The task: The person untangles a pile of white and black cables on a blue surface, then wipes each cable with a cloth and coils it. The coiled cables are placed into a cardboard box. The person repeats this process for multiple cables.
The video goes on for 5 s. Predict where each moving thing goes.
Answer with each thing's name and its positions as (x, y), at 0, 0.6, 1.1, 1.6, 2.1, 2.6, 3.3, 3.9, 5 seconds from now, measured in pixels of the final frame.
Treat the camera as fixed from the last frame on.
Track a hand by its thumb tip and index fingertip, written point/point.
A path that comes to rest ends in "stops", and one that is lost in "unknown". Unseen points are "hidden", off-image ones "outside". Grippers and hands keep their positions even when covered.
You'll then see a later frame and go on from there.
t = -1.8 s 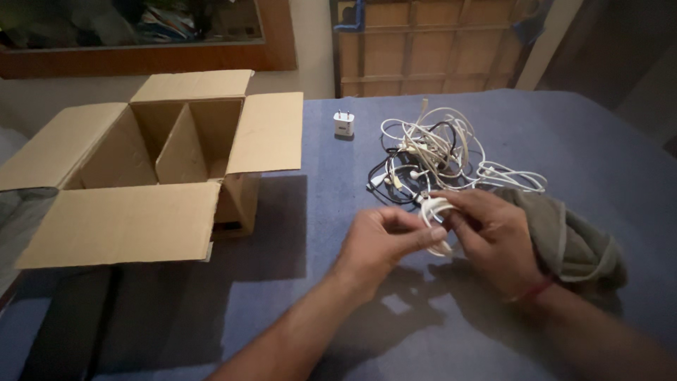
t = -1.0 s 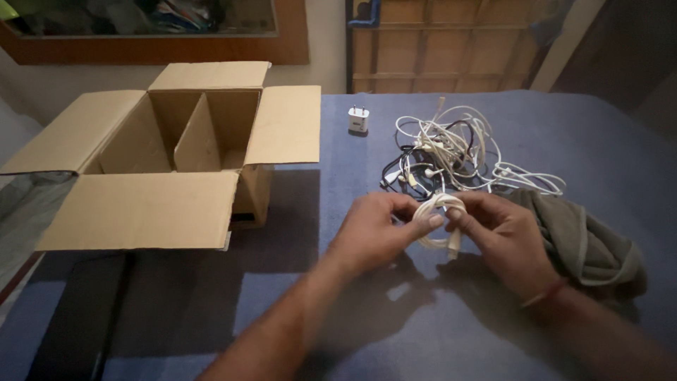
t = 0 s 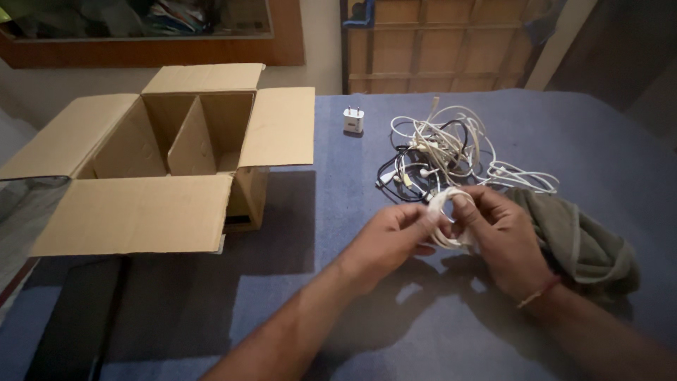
coiled white cable: (451, 218) (389, 205) (391, 205) (401, 203) (411, 200) (413, 203) (426, 234) (416, 232) (411, 225)
grey cloth: (577, 241) (577, 241) (533, 194) (433, 218) (431, 231) (432, 232) (450, 225) (442, 231) (430, 228)
left hand: (435, 210)/(447, 224) (358, 176)/(381, 189) (377, 183)/(393, 195) (410, 197)/(432, 197) (396, 191)/(413, 202) (398, 190)/(418, 203) (415, 193)/(415, 206) (407, 185)/(409, 205) (402, 199)/(432, 207)
right hand: (460, 204)/(446, 202) (473, 225)/(481, 206) (529, 203)/(537, 149) (415, 252)/(417, 211) (419, 254)/(415, 227) (434, 255)/(422, 236) (457, 217)/(438, 199) (458, 231)/(436, 212) (422, 245)/(422, 230)

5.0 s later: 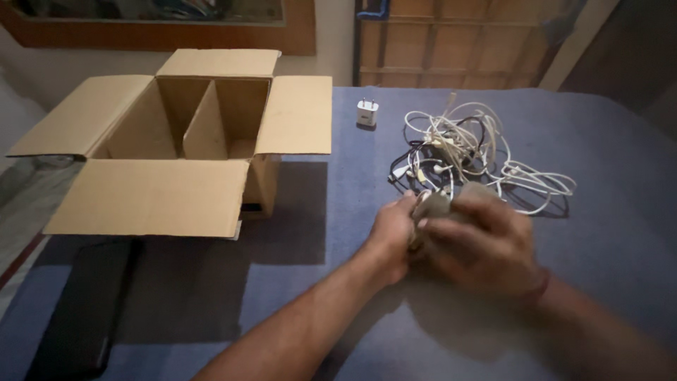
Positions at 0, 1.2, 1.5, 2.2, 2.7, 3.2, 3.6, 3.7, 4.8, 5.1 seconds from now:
coiled white cable: (417, 218) (425, 217) (425, 213) (436, 245) (413, 209) (413, 217) (414, 196) (417, 197) (427, 209) (432, 220)
grey cloth: (442, 219) (455, 224) (457, 226) (470, 224) (454, 226) (453, 234) (462, 224) (464, 227) (460, 235) (468, 223)
left hand: (408, 191)/(439, 200) (413, 193)/(438, 212) (407, 189)/(431, 205) (443, 204)/(436, 214) (399, 179)/(428, 196) (407, 189)/(428, 208) (400, 183)/(412, 180) (405, 181)/(417, 173) (422, 182)/(425, 190) (430, 185)/(429, 192)
right hand: (429, 238)/(431, 222) (444, 231)/(442, 213) (440, 258)/(435, 238) (463, 227)/(453, 202) (424, 257)/(424, 237) (431, 253)/(433, 228) (458, 223)/(454, 201) (456, 225)/(453, 204) (459, 227)/(451, 206) (455, 228)/(457, 202)

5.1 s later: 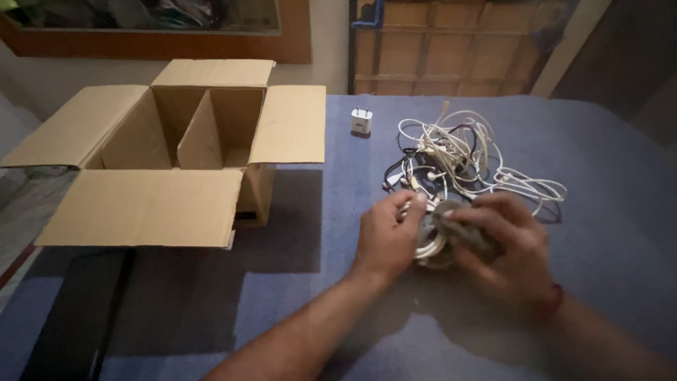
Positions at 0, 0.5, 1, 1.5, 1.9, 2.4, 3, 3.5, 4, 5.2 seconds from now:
coiled white cable: (426, 230) (458, 260) (425, 226) (419, 222) (416, 220) (417, 222) (421, 228) (420, 222) (423, 226) (447, 243)
grey cloth: (461, 233) (477, 219) (455, 233) (451, 247) (449, 248) (449, 249) (453, 255) (451, 251) (450, 251) (477, 235)
left hand: (424, 195)/(424, 201) (452, 220)/(450, 233) (415, 193)/(421, 214) (408, 189)/(416, 212) (404, 190)/(413, 213) (403, 190)/(412, 212) (407, 193)/(413, 215) (407, 189)/(412, 207) (410, 191)/(414, 211) (434, 201)/(438, 220)
right hand: (449, 237)/(451, 212) (464, 223)/(464, 196) (450, 245)/(449, 211) (443, 255)/(437, 231) (442, 259)/(437, 234) (445, 263)/(440, 233) (444, 267)/(440, 236) (446, 267)/(441, 238) (446, 264)/(442, 233) (475, 247)/(460, 213)

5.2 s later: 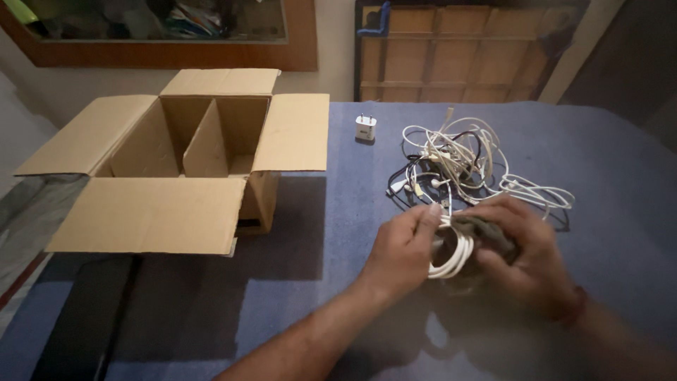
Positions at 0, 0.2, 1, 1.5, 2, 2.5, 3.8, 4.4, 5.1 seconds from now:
coiled white cable: (451, 251) (440, 244) (457, 259) (430, 238) (436, 239) (430, 231) (437, 246) (428, 234) (428, 236)
grey cloth: (480, 243) (472, 248) (484, 232) (467, 245) (475, 240) (468, 246) (473, 256) (462, 253) (457, 251)
left hand: (437, 209)/(441, 228) (418, 208)/(432, 228) (443, 215)/(444, 229) (406, 213)/(434, 229) (419, 205)/(440, 231) (421, 198)/(426, 220) (430, 206)/(436, 230) (416, 200)/(432, 222) (410, 201)/(419, 220)
right hand: (479, 256)/(463, 221) (463, 252)/(464, 218) (479, 244)/(461, 212) (454, 255)/(454, 215) (452, 244)/(460, 217) (439, 259)/(439, 237) (472, 255)/(459, 222) (442, 280)/(441, 253) (437, 270)/(436, 248)

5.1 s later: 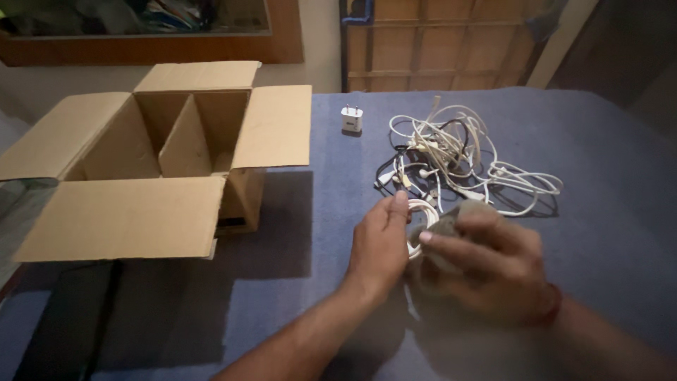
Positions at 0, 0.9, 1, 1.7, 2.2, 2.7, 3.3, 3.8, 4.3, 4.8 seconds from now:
coiled white cable: (421, 226) (427, 231) (420, 231) (423, 231) (423, 228) (415, 225) (435, 242) (399, 215) (431, 243) (435, 253)
grey cloth: (451, 241) (461, 253) (453, 253) (444, 257) (458, 225) (466, 240) (459, 235) (441, 243) (462, 244) (466, 233)
left hand: (402, 191)/(411, 211) (422, 202)/(446, 219) (419, 205)/(441, 221) (416, 205)/(432, 218) (415, 204)/(435, 217) (397, 191)/(404, 213) (415, 191)/(415, 213) (380, 190)/(410, 202) (422, 205)/(443, 233) (423, 196)/(434, 232)
right hand: (430, 261)/(429, 239) (448, 236)/(451, 218) (436, 251)/(436, 229) (430, 262)/(420, 236) (446, 231)/(444, 213) (479, 230)/(460, 208) (455, 229)/(434, 208) (407, 276)/(396, 254) (462, 241)/(453, 207) (461, 230)/(437, 205)

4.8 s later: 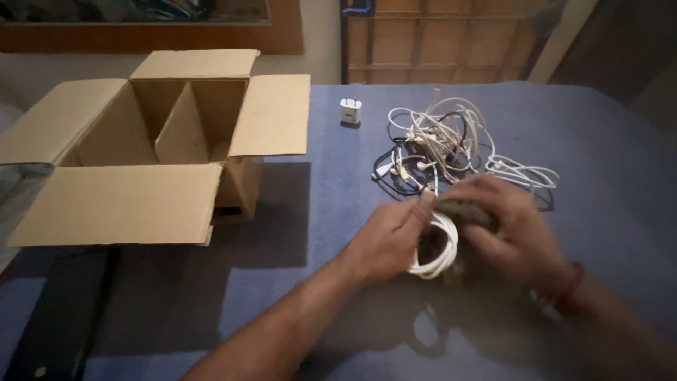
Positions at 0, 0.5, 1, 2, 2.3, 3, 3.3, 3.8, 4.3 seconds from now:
coiled white cable: (434, 246) (426, 209) (442, 208) (448, 202) (449, 181) (266, 96) (206, 122) hidden hidden
grey cloth: (465, 224) (564, 238) (564, 238) (564, 238) (564, 238) (564, 238) (564, 238) hidden hidden
cardboard box with divider: (167, 148) (167, 148) (167, 148) (167, 148) (167, 148) (158, 166) (158, 155) (143, 139) (137, 141)
left hand: (422, 188)/(433, 225) (410, 193)/(424, 197) (427, 200)/(427, 182) (433, 201)/(444, 191) (416, 184)/(393, 155) (251, 208)/(252, 209) (259, 235)/(252, 204) (229, 205)/(219, 218) (226, 206)/(219, 218)
right hand: (460, 223)/(436, 198) (442, 255)/(447, 173) (442, 227)/(433, 210) (452, 231)/(440, 203) (468, 204)/(457, 187) (291, 100)/(299, 47) (211, 120)/(211, 108) (244, 135)/(251, 135) (268, 179)/(263, 165)

